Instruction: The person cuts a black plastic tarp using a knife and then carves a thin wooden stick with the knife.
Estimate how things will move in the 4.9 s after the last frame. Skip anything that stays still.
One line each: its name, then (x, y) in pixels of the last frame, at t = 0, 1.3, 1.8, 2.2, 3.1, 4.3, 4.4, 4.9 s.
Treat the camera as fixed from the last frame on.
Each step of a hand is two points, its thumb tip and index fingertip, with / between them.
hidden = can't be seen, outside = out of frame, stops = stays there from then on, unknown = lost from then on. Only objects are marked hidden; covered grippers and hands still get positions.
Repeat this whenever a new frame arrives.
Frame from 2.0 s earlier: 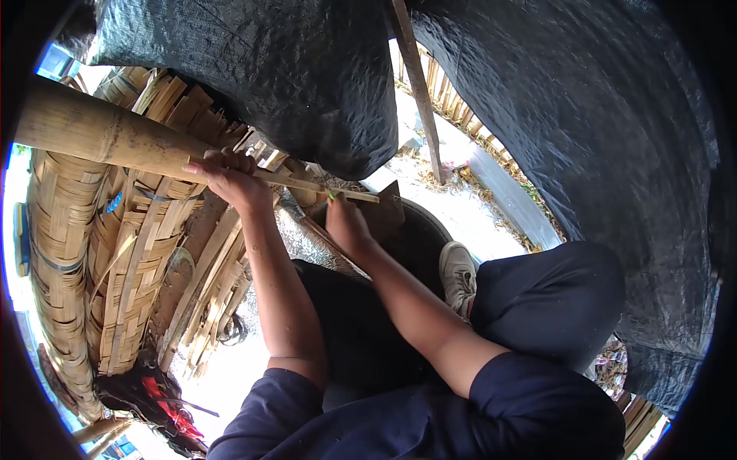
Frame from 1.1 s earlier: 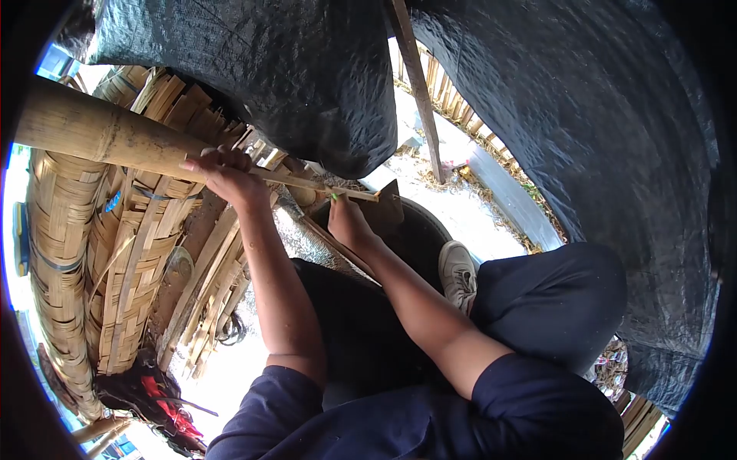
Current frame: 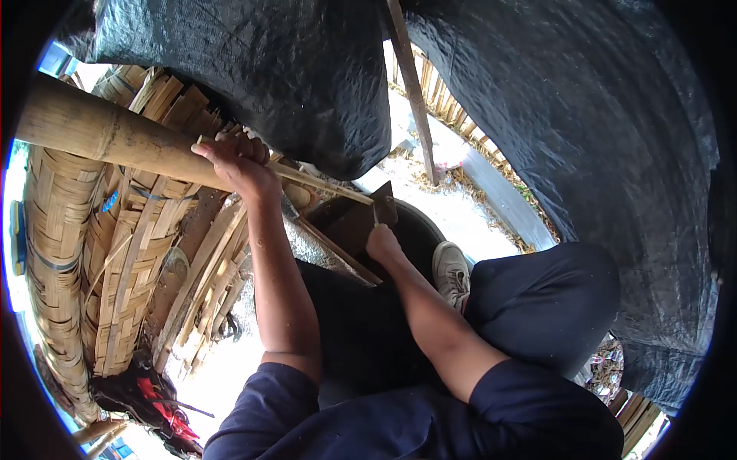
green-handled knife: (378, 221) (331, 172) (334, 194) (372, 212) outside (554, 25) (551, 24) (548, 29)
thin wooden stick: (289, 172) (267, 183) (268, 179) (272, 177) (282, 145) (303, 147) (311, 147) (321, 146)
left hand: (193, 148)/(235, 155) (185, 157)/(224, 161) (188, 153)/(226, 160) (186, 152)/(227, 158) (240, 125)/(282, 140) (234, 133)/(272, 144) (236, 134)/(274, 144) (246, 126)/(284, 139)
right hand: (371, 229)/(376, 230) (327, 186)/(332, 193) (338, 208)/(343, 209) (367, 215)/(370, 228) outside (530, 31)/(543, 31) (528, 30)/(541, 31) (524, 33)/(537, 35)

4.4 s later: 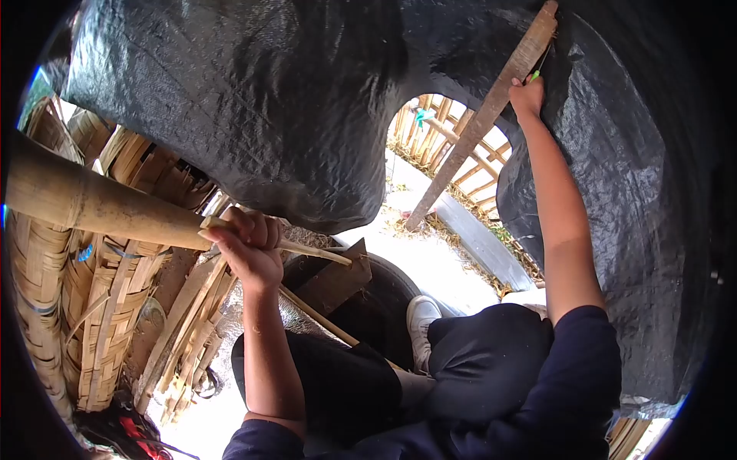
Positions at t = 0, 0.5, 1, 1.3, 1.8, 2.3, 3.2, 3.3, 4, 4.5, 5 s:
green-handled knife: (537, 72) (533, 78) (474, 142) (426, 190) (413, 238) (441, 245) (397, 407) (381, 428) (368, 289) (329, 285) (315, 301)
thin wooden stick: (281, 244) (291, 246) (284, 246) (270, 247) (288, 255) (281, 275) (264, 374) (252, 369) (267, 319) (251, 291) (264, 270)
left hand: (203, 233)/(243, 237) (212, 229)/(253, 234) (213, 230)/(255, 238) (193, 233)/(238, 240) (185, 261)/(243, 263) (194, 252)/(242, 259) (204, 377)/(241, 349) (189, 369)/(228, 345) (182, 290)/(235, 293) (167, 266)/(214, 268) (226, 230)/(258, 239)
right hand: (512, 79)/(525, 80) (508, 83)/(521, 85) (453, 153)/(460, 156) (419, 216)/(419, 209) (410, 257)/(423, 257) (435, 273)/(457, 268) (376, 443)/(418, 403) (364, 459)/(407, 423) (355, 317)/(388, 309) (324, 301)/(350, 299) (265, 332)/(311, 324)

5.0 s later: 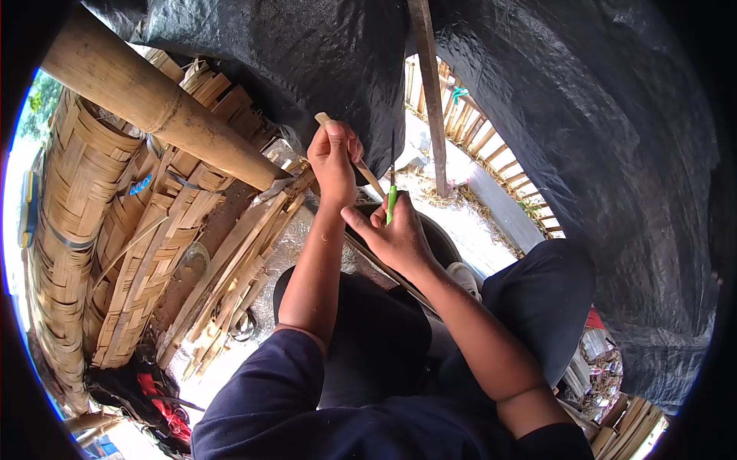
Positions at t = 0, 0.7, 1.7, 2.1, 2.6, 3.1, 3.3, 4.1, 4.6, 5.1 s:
green-handled knife: (393, 190) (381, 209) (440, 197) (446, 197) (399, 179) (353, 195) (368, 192) (387, 209) (360, 185) (366, 181)
thin wooden stick: (356, 160) (354, 165) (362, 179) (355, 189) (348, 190) (352, 179) (353, 176) (359, 172) (349, 172) (368, 174)
left hand: (332, 123)/(352, 137) (323, 125)/(343, 136) (349, 139)/(365, 133) (328, 153)/(355, 149) (328, 161)/(347, 169) (299, 162)/(316, 174) (283, 155)/(304, 167) (289, 157)/(321, 166) (272, 152)/(305, 167) (306, 160)/(331, 176)
right hand: (347, 216)/(385, 215) (321, 255)/(367, 224) (424, 200)/(425, 210) (428, 203)/(428, 214) (398, 188)/(388, 193) (350, 208)/(350, 209) (367, 204)/(368, 203) (381, 214)/(382, 216) (357, 195)/(359, 192) (368, 194)/(371, 201)

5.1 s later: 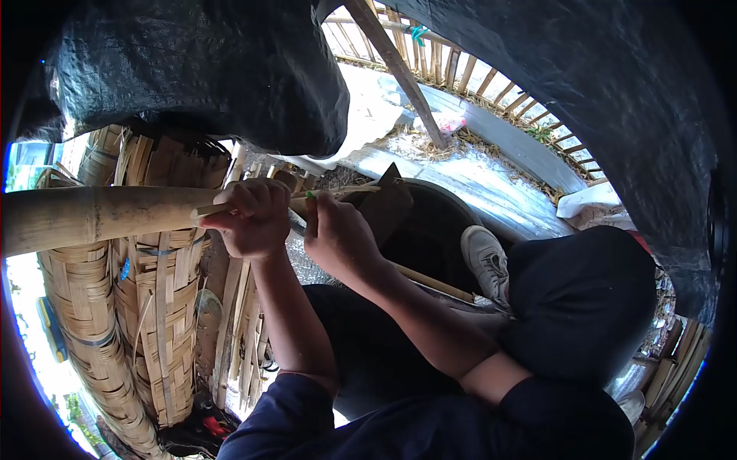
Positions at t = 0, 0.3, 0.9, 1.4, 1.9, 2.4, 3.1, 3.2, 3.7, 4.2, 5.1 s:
green-handled knife: (309, 193) (313, 189) (341, 184) (316, 195) (362, 195) (390, 201) (312, 195) (325, 188) (359, 188) (349, 189) (307, 191)
thin wooden stick: (288, 199) (293, 192) (286, 192) (289, 190) (287, 190) (289, 188) (294, 179) (295, 179) (284, 187) stops
left hand: (198, 227)/(248, 219) (195, 212)/(244, 209) (184, 213)/(230, 204) (189, 206)/(238, 201) (192, 208)/(241, 200) (194, 202)/(245, 191) (210, 184)/(231, 172) (217, 179)/(239, 173) (198, 186)/(230, 188) (200, 182)/(232, 182) (201, 181)/(229, 178)
right hand: (315, 208)/(324, 214) (315, 202)/(321, 205) (346, 196)/(348, 195) (320, 206)/(325, 208) (363, 206)/(367, 207) (383, 203)/(386, 208) (310, 208)/(316, 205) (322, 196)/(329, 195) (352, 196)/(358, 197) (354, 194)/(359, 197) (316, 201)/(324, 206)

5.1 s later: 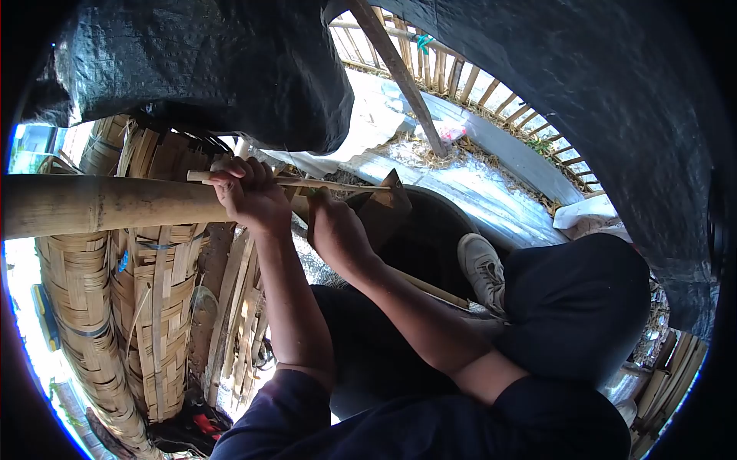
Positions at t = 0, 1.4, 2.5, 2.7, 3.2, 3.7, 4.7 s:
green-handled knife: (311, 192) (392, 206) (346, 187) (397, 202) (351, 187) (379, 197) (395, 199)
left hand: (210, 176)/(237, 175) (206, 177)/(235, 172) (209, 168)/(237, 169) (206, 170)/(235, 170) (192, 180)/(218, 175) (198, 178)/(223, 177) (199, 175)/(225, 173)
right hand: (319, 202)/(326, 207) (389, 214)/(391, 217) (344, 196)/(348, 199) (390, 208)/(391, 211) (349, 194)/(353, 197) (377, 197)/(382, 203) (389, 205)/(390, 206)

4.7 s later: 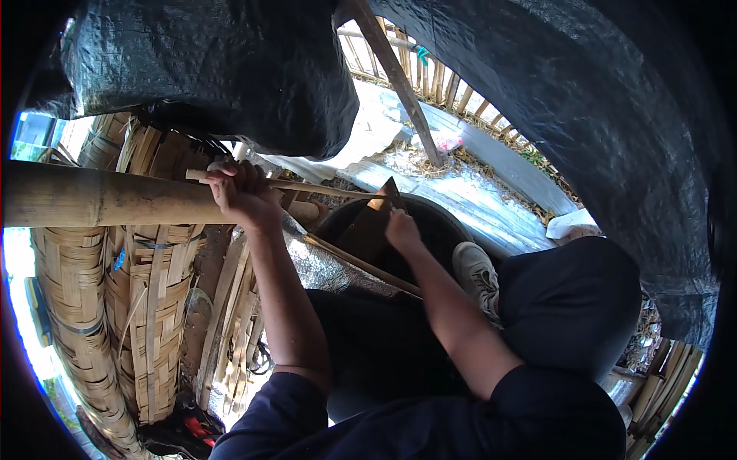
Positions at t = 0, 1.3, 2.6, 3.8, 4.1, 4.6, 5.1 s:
green-handled knife: (393, 207) (400, 198) (326, 189) (371, 160) stops
thin wooden stick: (288, 185) (304, 177) (293, 184) (305, 186) stops
left hand: (205, 175)/(231, 174) (240, 178)/(259, 169) (248, 182)/(251, 190) (322, 171)/(285, 189) (321, 171)/(282, 189) (314, 169)/(282, 186) (306, 164)/(279, 186)
right hand: (387, 213)/(388, 214) (402, 199)/(404, 211) (317, 197)/(323, 204) (338, 174)/(333, 174) (340, 171)/(334, 172) (342, 176)/(337, 178) (344, 174)/(347, 180)

